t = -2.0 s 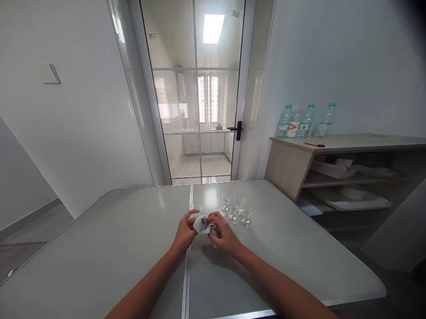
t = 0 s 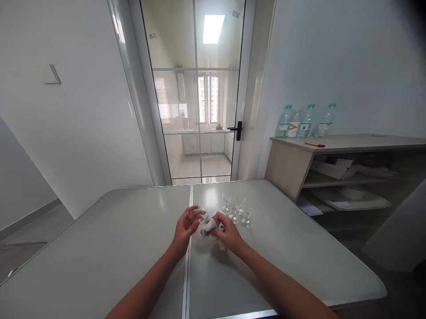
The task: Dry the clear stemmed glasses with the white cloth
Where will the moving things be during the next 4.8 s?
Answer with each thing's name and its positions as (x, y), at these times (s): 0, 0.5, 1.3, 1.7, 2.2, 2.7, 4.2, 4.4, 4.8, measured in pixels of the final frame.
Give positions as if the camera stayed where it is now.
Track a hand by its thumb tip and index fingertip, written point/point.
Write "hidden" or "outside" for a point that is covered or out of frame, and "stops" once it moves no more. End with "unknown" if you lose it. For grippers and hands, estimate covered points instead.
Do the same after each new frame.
white cloth: (211, 228) (213, 229) (213, 220) (212, 230) (211, 239) (212, 230) (220, 237) stops
clear stemmed glass: (201, 219) (202, 219) (198, 215) (190, 213) (190, 210) (202, 221) (201, 221) (200, 220) (200, 218)
left hand: (198, 221)/(198, 208) (201, 224)/(201, 209) (194, 216)/(192, 205) (184, 209)/(184, 202) (185, 212)/(181, 202) (206, 231)/(200, 213) (205, 231)/(200, 212) (205, 231)/(200, 212) (201, 225)/(194, 208)
right hand: (211, 229)/(218, 228) (211, 226)/(218, 229) (217, 220)/(217, 221) (215, 217)/(215, 223) (216, 216)/(217, 226) (213, 221)/(214, 222) (213, 222)/(217, 220) (215, 220)/(218, 218) (215, 219)/(217, 221)

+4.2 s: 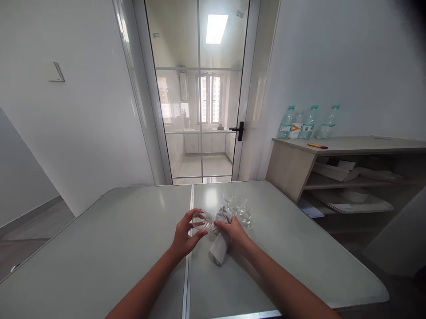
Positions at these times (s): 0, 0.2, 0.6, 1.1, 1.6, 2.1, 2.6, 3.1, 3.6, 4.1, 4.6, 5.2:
white cloth: (220, 237) (220, 237) (222, 238) (223, 249) (225, 252) (229, 245) (231, 241) (225, 249) (225, 250) (225, 250) (225, 250) (228, 256)
clear stemmed glass: (202, 221) (201, 220) (201, 217) (199, 217) (210, 223) (221, 216) (223, 208) stops
left hand: (206, 231)/(201, 212) (205, 231)/(200, 212) (202, 224)/(195, 208) (203, 219)/(195, 206) (212, 230)/(207, 215) (211, 226)/(208, 219) (212, 228)/(210, 224) (209, 250)/(209, 256) (209, 252)/(210, 258) (208, 252)/(210, 258) (208, 252)/(210, 258) (222, 218)/(224, 206)
right hand: (214, 221)/(217, 220) (215, 220)/(219, 218) (215, 219)/(218, 221) (215, 232)/(215, 231) (211, 237)/(212, 241) (220, 226)/(221, 229) (225, 220)/(223, 220) (216, 242)/(220, 245) (216, 246)/(219, 248) (215, 247)/(218, 249) (216, 246)/(218, 248) (214, 241)/(213, 241)

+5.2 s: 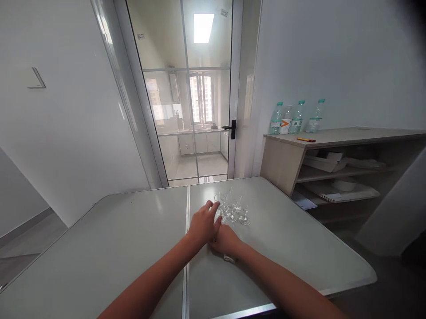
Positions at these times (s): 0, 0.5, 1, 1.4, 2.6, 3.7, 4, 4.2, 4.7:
white cloth: (227, 255) (227, 255) (225, 253) (221, 248) stops
clear stemmed glass: (219, 205) (219, 203) (215, 201) (181, 199) (134, 207) stops
clear stemmed glass: (232, 210) (232, 209) (226, 208) (192, 201) (147, 205) stops
clear stemmed glass: (225, 198) (225, 198) (225, 198) (225, 198) (225, 198) (226, 197) (218, 205) (198, 202) (141, 218)
clear stemmed glass: (237, 200) (237, 200) (237, 200) (237, 200) (237, 200) (236, 201) (231, 206) (209, 201) (154, 215)
left hand: (219, 217)/(220, 206) (232, 212)/(234, 199) (228, 207)/(226, 202) (189, 199)/(187, 197) (145, 205)/(140, 199) (236, 199)/(235, 193) (227, 201)/(226, 195) (203, 201)/(201, 197) (145, 215)/(144, 213)
right hand: (212, 241)/(212, 242) (212, 239)/(206, 232) (212, 239)/(208, 235) (213, 241)/(213, 241) (214, 241)/(213, 243) (212, 240)/(209, 240) (212, 241)/(212, 241) stops

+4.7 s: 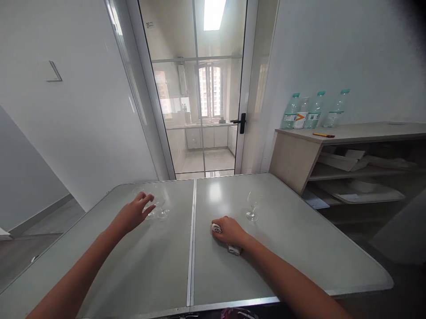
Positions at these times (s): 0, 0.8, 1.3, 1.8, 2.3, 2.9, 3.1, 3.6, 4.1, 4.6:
white cloth: (226, 241) (226, 241) (225, 241) (229, 245) (233, 250) (225, 240) (225, 240) (225, 230) (224, 234) (219, 236)
clear stemmed glass: (150, 207) (134, 218) stops
clear stemmed glass: (162, 206) (146, 219) stops
clear stemmed glass: (252, 206) (252, 206) (252, 206) (252, 206) (242, 201) (168, 198) stops
left hand: (153, 205)/(152, 203) (138, 220)/(138, 215) (150, 208)/(146, 203) (252, 214)/(248, 189) (248, 199)/(240, 188) (174, 193)/(165, 189) (174, 194)/(165, 190) (219, 218)/(217, 209) (222, 219)/(221, 220) (218, 215)/(219, 216)

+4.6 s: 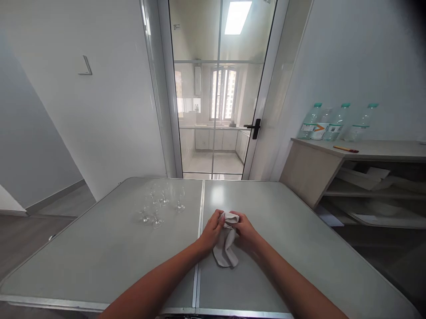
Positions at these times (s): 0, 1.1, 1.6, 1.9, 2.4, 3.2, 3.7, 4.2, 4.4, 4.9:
white cloth: (226, 240) (232, 223) (235, 220) (232, 214) (229, 221) (228, 215) (227, 221) (226, 217) (227, 219) (227, 221)
clear stemmed glass: (180, 198) (180, 198) (178, 199) (201, 205) (221, 222) stops
left hand: (227, 219)/(228, 219) (191, 197)/(184, 187) (184, 195)/(174, 190) (204, 206)/(201, 192) (219, 227)/(227, 210) (223, 227)/(225, 212) stops
right hand: (227, 218)/(227, 217) (240, 207)/(241, 208) (244, 206)/(244, 207) (239, 206)/(237, 205) (226, 224)/(226, 215) (231, 215)/(227, 202) (228, 219)/(221, 207) (230, 215)/(223, 204) (230, 217)/(222, 210) (231, 215)/(223, 206)

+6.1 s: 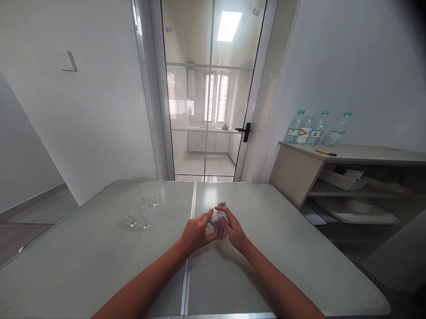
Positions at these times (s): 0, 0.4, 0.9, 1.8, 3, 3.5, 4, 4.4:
white cloth: (219, 220) (226, 217) (230, 216) (225, 226) (223, 207) (229, 227) (230, 228) (224, 219)
clear stemmed glass: (212, 225) (216, 224) (219, 215) (222, 227) (216, 215) (221, 225) (222, 225) (218, 222)
left hand: (214, 229)/(216, 211) (219, 231)/(217, 213) (216, 224)/(214, 219) (219, 233)/(213, 232) (212, 221)/(211, 219) (216, 231)/(218, 230) (216, 230)/(211, 230) (218, 229)/(208, 223)
right hand: (223, 216)/(217, 210) (224, 216)/(221, 211) (227, 212)/(227, 206) (232, 209)/(223, 206) (225, 220)/(216, 206) (224, 213)/(220, 218) (229, 210)/(223, 219) (222, 231)/(216, 223)

